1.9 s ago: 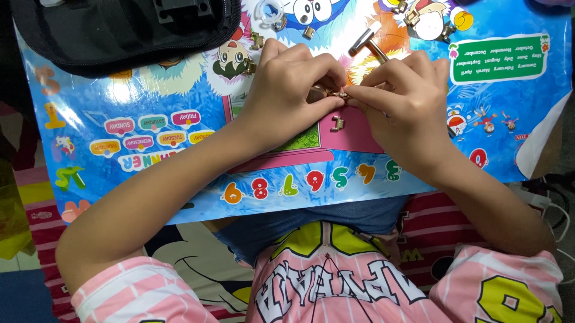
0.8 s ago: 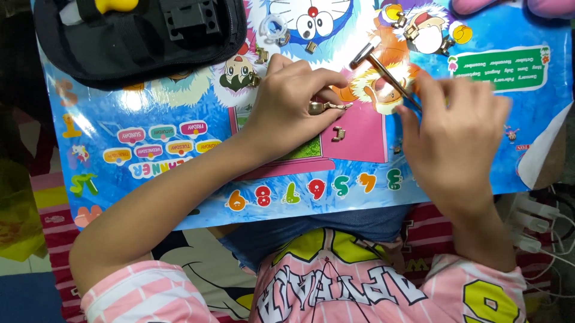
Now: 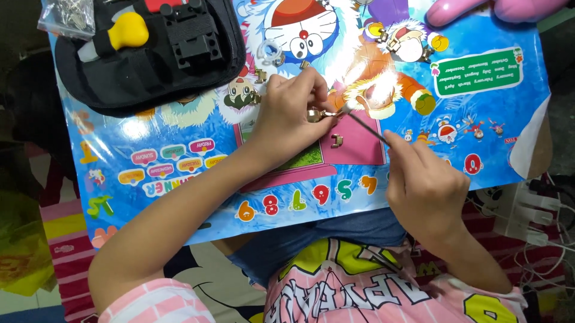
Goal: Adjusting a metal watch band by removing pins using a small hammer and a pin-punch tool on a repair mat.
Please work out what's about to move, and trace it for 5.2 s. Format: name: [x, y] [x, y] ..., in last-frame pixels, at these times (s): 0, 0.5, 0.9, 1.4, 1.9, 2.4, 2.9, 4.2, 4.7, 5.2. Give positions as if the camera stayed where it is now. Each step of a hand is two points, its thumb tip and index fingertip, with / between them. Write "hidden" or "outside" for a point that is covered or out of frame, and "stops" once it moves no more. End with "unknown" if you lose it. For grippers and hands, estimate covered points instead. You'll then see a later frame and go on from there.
small metal hammer: [377, 135] [383, 135] [413, 106] [384, 97] stops
gold metal wristwatch: [319, 115] [319, 115] [319, 112] [313, 102] [317, 103] [313, 101] [329, 100] [319, 99] [322, 106] [324, 106]
gold watch band end piece: [338, 114] [338, 115] [346, 116] [342, 105] [348, 103] [346, 103] hidden [338, 97] [340, 102] [340, 102]
left hand: [336, 117]/[323, 102] [334, 119]/[315, 101] [343, 123]/[309, 101] [341, 115]/[294, 93] [342, 112]/[302, 97] [339, 106]/[301, 96] [344, 105]/[338, 99] [337, 96]/[327, 103] [342, 103]/[330, 106] [342, 103]/[328, 108]
right hand: [398, 147]/[390, 135] [404, 145]/[391, 128] [422, 118]/[419, 105] [348, 106]/[338, 95] [355, 101]/[351, 102] [353, 105]/[352, 104] [350, 98]/[354, 104] [345, 102]/[339, 97] [344, 105]/[342, 109] [346, 102]/[344, 110]

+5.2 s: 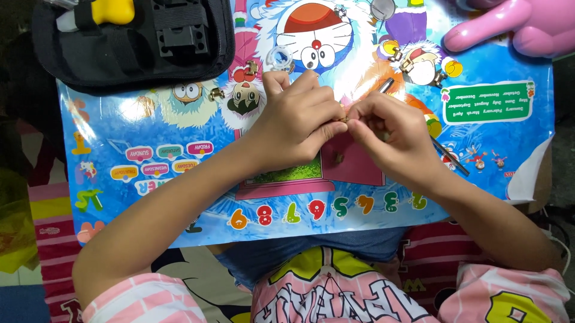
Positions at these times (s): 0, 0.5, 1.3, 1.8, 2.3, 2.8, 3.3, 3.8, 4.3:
gold metal wristwatch: [331, 121] [334, 123] [341, 151] [343, 149] [330, 112] [338, 112] [334, 120] [327, 121] [322, 118]
gold watch band end piece: [347, 119] [350, 118] [363, 120] [370, 121] [362, 125] [355, 118] [358, 119] [350, 117] [346, 113]
left hand: [349, 121]/[334, 124] [349, 126]/[335, 127] [336, 128]/[329, 144] [347, 135]/[330, 145] [324, 113]/[332, 115] [340, 112]/[342, 115] [348, 123]/[341, 120] stops
right hand: [353, 119]/[350, 127] [354, 114]/[355, 119] [361, 135]/[369, 141] [383, 120]/[391, 127] [376, 129]/[380, 136] [366, 121]/[366, 120] [367, 110]/[363, 115] [354, 114]/[356, 113] [352, 111]/[354, 112]

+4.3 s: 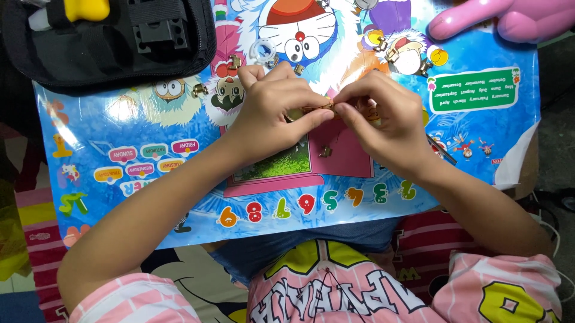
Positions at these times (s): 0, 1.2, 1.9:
gold watch band end piece: [332, 105] [333, 115] [337, 119]
right hand: [337, 103]/[339, 103] [344, 130]/[339, 132] [341, 115]/[340, 110]

